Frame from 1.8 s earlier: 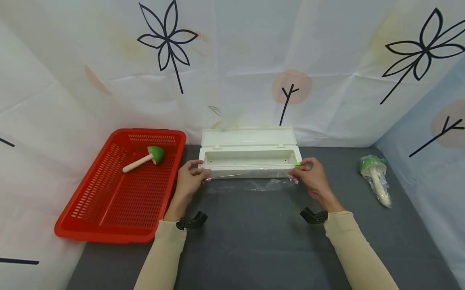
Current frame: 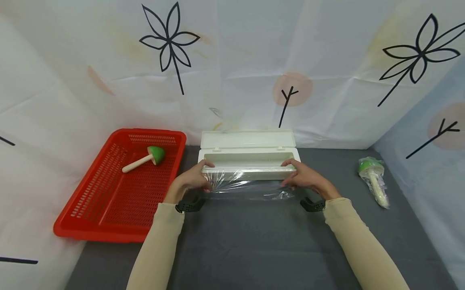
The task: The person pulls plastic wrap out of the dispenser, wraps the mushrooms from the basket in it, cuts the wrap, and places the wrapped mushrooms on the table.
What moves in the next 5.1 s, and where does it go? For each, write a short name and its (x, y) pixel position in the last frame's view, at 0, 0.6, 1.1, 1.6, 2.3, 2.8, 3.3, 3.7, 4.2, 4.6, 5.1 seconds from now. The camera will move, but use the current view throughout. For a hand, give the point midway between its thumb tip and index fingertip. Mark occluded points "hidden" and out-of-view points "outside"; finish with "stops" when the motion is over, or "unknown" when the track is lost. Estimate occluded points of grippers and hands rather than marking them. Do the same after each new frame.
clear plastic wrap: (248, 184) (249, 185) (248, 186) (249, 186) (249, 186) (250, 175) (251, 172) (252, 198) (249, 197) (249, 198) (250, 193)
left hand: (212, 178) (213, 181) (213, 178) (214, 183) (215, 177) (213, 160) (209, 160) (207, 185) (206, 189) (207, 184) (205, 173)
right hand: (283, 174) (283, 175) (282, 174) (282, 176) (282, 174) (291, 157) (296, 157) (297, 186) (289, 191) (290, 186) (295, 171)

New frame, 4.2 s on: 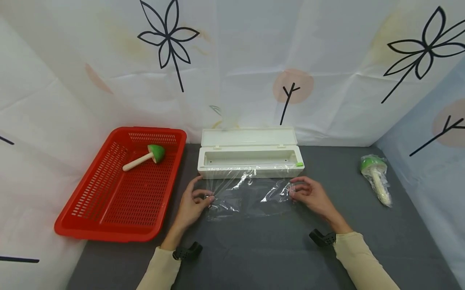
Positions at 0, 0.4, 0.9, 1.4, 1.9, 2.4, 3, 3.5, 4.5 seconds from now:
clear plastic wrap: (250, 196) (250, 196) (251, 191) (251, 185) (252, 190) (252, 196) (252, 198) stops
left hand: (207, 188) (207, 183) (205, 172) (205, 164) (208, 170) (209, 174) stops
right hand: (290, 189) (291, 185) (297, 170) (295, 163) (293, 170) (290, 171) stops

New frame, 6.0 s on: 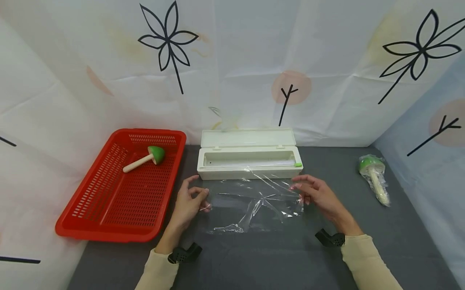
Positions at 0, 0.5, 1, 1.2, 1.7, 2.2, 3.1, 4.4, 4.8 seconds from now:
left hand: (202, 184) (202, 187) (201, 198) (199, 196) (201, 201) (208, 204) (205, 190) (137, 147) (136, 157)
right hand: (294, 184) (286, 202) (285, 207) stops

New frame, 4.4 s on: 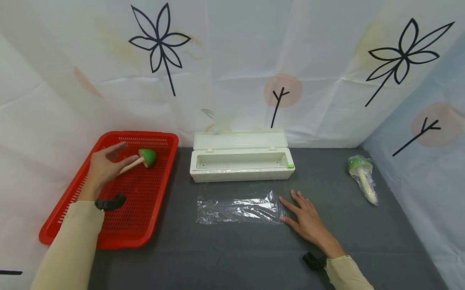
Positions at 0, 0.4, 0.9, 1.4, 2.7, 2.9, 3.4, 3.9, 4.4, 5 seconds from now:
toy mushroom with green cap: (139, 161) (139, 161) (139, 161) (141, 162) (150, 142) (169, 147) (224, 175) (245, 194) (248, 194) (248, 197)
left hand: (127, 150) (127, 160) (129, 166) (127, 167) (131, 148) (151, 153) (207, 179) (235, 194) (240, 194) (239, 197)

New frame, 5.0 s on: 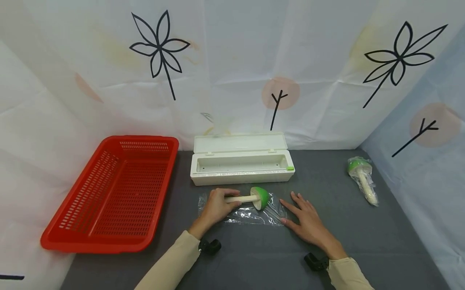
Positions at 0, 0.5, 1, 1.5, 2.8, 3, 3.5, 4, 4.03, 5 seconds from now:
toy mushroom with green cap: (248, 199) (247, 199) (247, 200) (247, 200) (247, 190) (247, 192) (246, 187) (246, 179) stops
clear plastic wrap: (243, 213) (243, 213) (243, 212) (243, 212) (244, 197) (244, 198) (243, 190) (243, 180) (243, 179) (242, 174)
left hand: (239, 199) (236, 198) (216, 205) (203, 220) (203, 213) (202, 213) (201, 186) (201, 172) stops
right hand: (281, 211) (285, 208) (283, 216) (281, 220) (293, 201) (292, 203) (287, 181) (282, 167) stops

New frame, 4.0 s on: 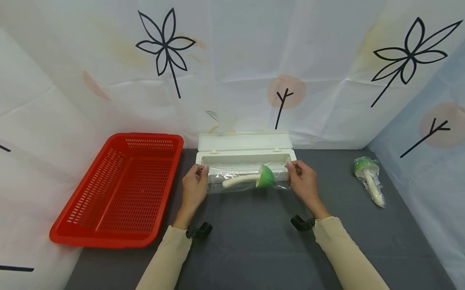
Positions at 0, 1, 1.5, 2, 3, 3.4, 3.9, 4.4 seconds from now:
toy mushroom with green cap: (250, 177) (250, 177) (250, 179) (251, 185) stops
left hand: (205, 170) (208, 169) (208, 172) (209, 177) (211, 179) (209, 181) (204, 180) (204, 175)
right hand: (286, 166) (284, 167) (288, 168) (288, 174) (284, 178) (285, 178) (284, 174) (285, 170)

